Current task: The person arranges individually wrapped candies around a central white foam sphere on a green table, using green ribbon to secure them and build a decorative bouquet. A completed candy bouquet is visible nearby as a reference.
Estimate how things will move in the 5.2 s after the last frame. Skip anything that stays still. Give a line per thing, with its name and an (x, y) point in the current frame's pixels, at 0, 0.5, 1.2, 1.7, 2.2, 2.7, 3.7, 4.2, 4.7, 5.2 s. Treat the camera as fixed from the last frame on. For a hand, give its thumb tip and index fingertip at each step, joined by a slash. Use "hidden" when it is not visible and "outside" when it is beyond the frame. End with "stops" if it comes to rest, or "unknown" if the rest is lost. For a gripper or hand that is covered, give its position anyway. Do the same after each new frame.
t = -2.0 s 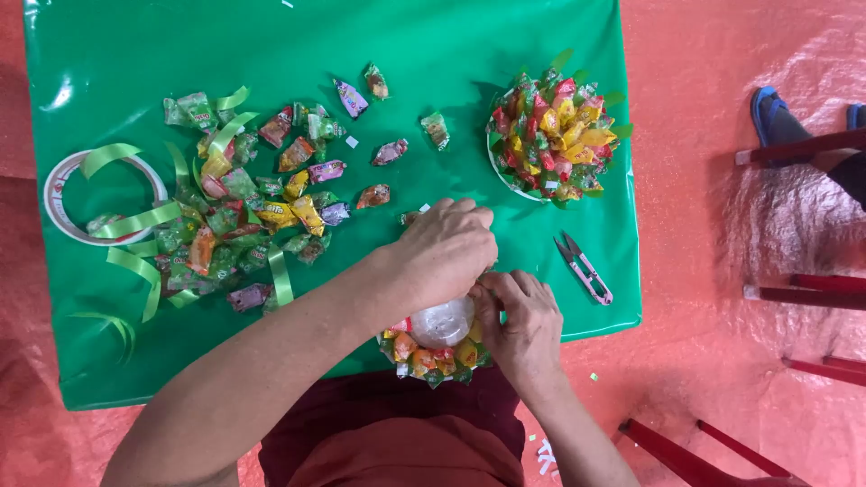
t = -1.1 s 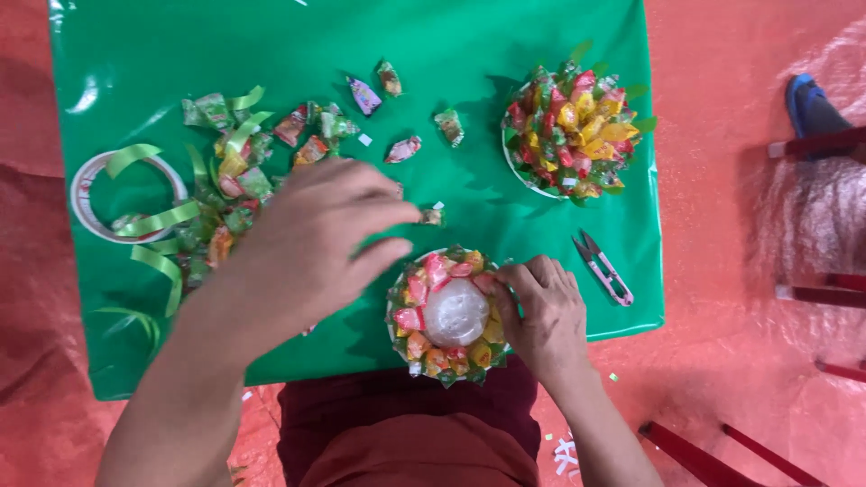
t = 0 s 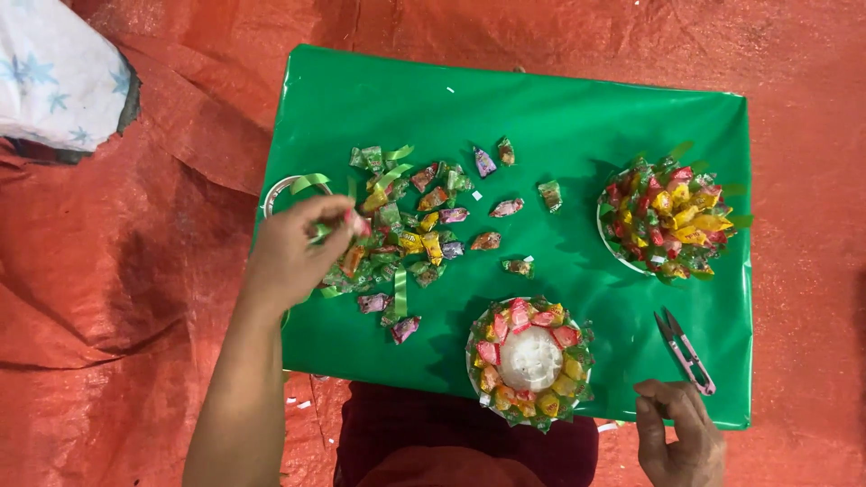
red wrapped candy: (357, 223) (507, 433) (613, 439) (607, 392) (571, 342) (565, 337) stops
left hand: (354, 225)/(357, 207) (491, 447)/(479, 437) (469, 319)/(472, 287) (447, 348)/(455, 316) (457, 368)/(462, 329) (451, 367)/(459, 329) (447, 366)/(454, 329) (454, 363)/(461, 325) (554, 324)/(560, 330) (536, 301)/(530, 311)
right hand: (641, 399)/(639, 395) (524, 460)/(529, 431) (636, 443)/(624, 438) (631, 393)/(620, 397) (575, 335)/(591, 341) (567, 329)/(583, 335) (562, 345)/(577, 337) (563, 336)/(580, 335) (574, 347)/(581, 334) (561, 334)/(575, 332)

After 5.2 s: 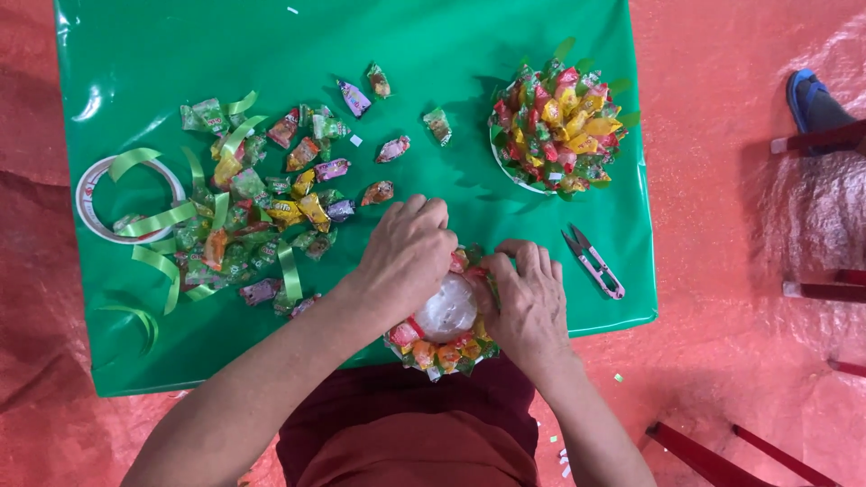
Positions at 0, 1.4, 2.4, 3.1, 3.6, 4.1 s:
red wrapped candy: hidden hidden hidden (252, 219) (277, 267) (447, 384)
short green ribbon strip: (290, 272) (290, 272) (290, 272) (283, 232) (272, 235) (261, 238)
left hand: (441, 247)/(438, 258) (279, 174)/(286, 160) (257, 237)/(253, 237) (263, 232)/(254, 236) (270, 292)/(269, 256) (455, 408)/(454, 376)
right hand: (471, 276)/(485, 270) (576, 293)/(558, 293) (569, 292)/(549, 287) (567, 292)/(546, 288) (576, 289)/(555, 292) (502, 436)/(489, 394)

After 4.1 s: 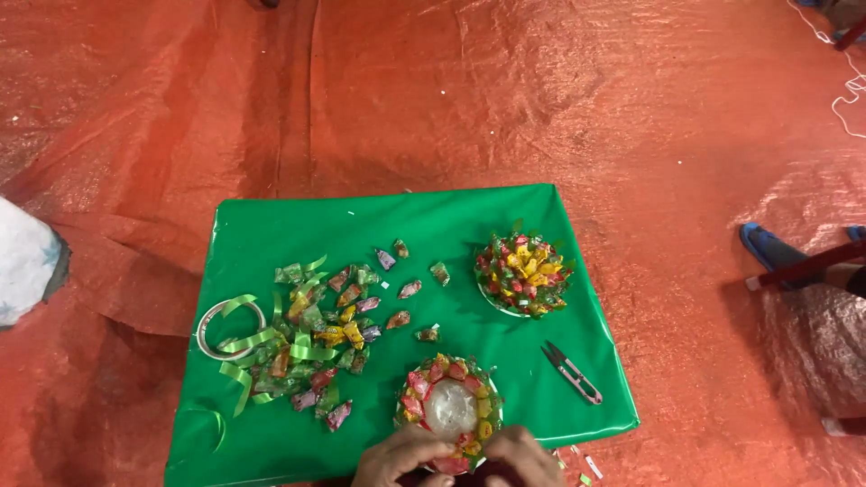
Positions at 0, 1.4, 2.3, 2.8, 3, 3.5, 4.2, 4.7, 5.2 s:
red wrapped candy: (472, 384) (465, 375) (457, 374) stops
red wrapped candy: (449, 464) (530, 429) (469, 382) stops
red wrapped candy: (322, 379) (322, 379) (322, 379) (322, 379) (322, 379) (322, 379) (363, 401) (506, 476) (526, 465)
left hand: (455, 481)/(452, 449) (380, 386)/(388, 366) (373, 427)/(372, 387) (363, 432)/(362, 392) (303, 398)/(308, 388) (289, 373)/(297, 366) (360, 413)/(356, 371) (374, 423)/(387, 409) (381, 378)/(387, 362)
right hand: (484, 478)/(479, 459) (541, 426)/(529, 432) (468, 377)/(483, 384) (468, 381)/(485, 384) (496, 391)/(505, 376) (552, 417)/(552, 403) (495, 447)/(491, 442) (523, 464)/(514, 467) (537, 456)/(528, 458)

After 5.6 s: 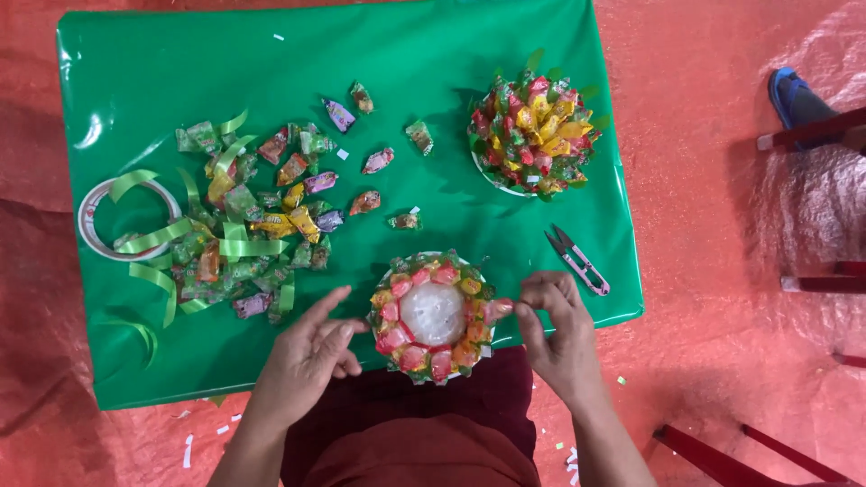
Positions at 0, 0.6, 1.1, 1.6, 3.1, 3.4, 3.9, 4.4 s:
red wrapped candy: (498, 310) (467, 289) stops
purple-pink wrapped candy: (281, 354) (281, 354) (281, 354) (281, 354) (282, 338) (283, 330) (286, 339) (298, 327)
left hand: (346, 329)/(345, 286) (318, 346)/(314, 299) (262, 371)/(260, 339) (271, 374)/(264, 342) (290, 345)/(291, 335) (272, 344)/(276, 329) (281, 349)/(286, 337) (349, 374)/(349, 355)
right hand: (520, 303)/(521, 308) (468, 280)/(486, 289) (461, 285)/(478, 277) (497, 310)/(469, 311) (552, 323)/(544, 312) (569, 304)/(560, 297) (552, 295)/(540, 283) (552, 294)/(541, 283)

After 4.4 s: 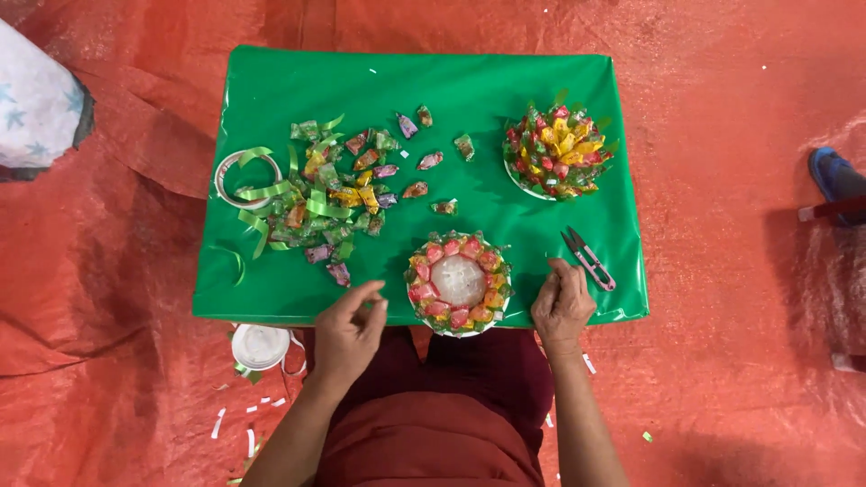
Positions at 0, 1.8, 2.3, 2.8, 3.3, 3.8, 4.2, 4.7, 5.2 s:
left hand: (381, 303)/(384, 286) (362, 275)/(361, 255) unknown
right hand: (557, 274)/(548, 262) (567, 276)/(550, 267) (566, 279)/(552, 268) (563, 281)/(544, 275) (572, 288)/(548, 281) (570, 295)/(547, 284) (570, 292)/(546, 284) (568, 286)/(545, 283) (569, 285)/(545, 283)

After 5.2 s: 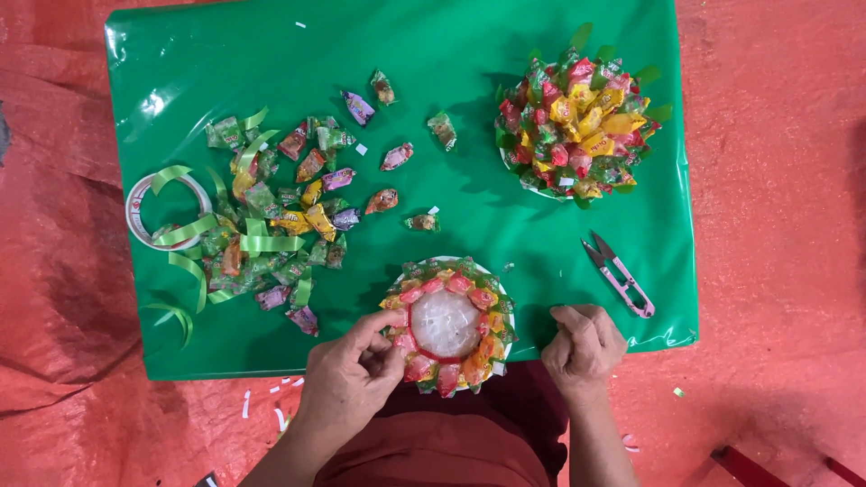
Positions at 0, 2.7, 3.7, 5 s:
left hand: (399, 351)/(404, 324) (335, 409)/(339, 397) (246, 421)/(251, 428) (293, 200)/(313, 187)
right hand: (589, 315)/(557, 314) (660, 367)/(643, 334) (580, 301)/(573, 281) (572, 297)/(560, 280)

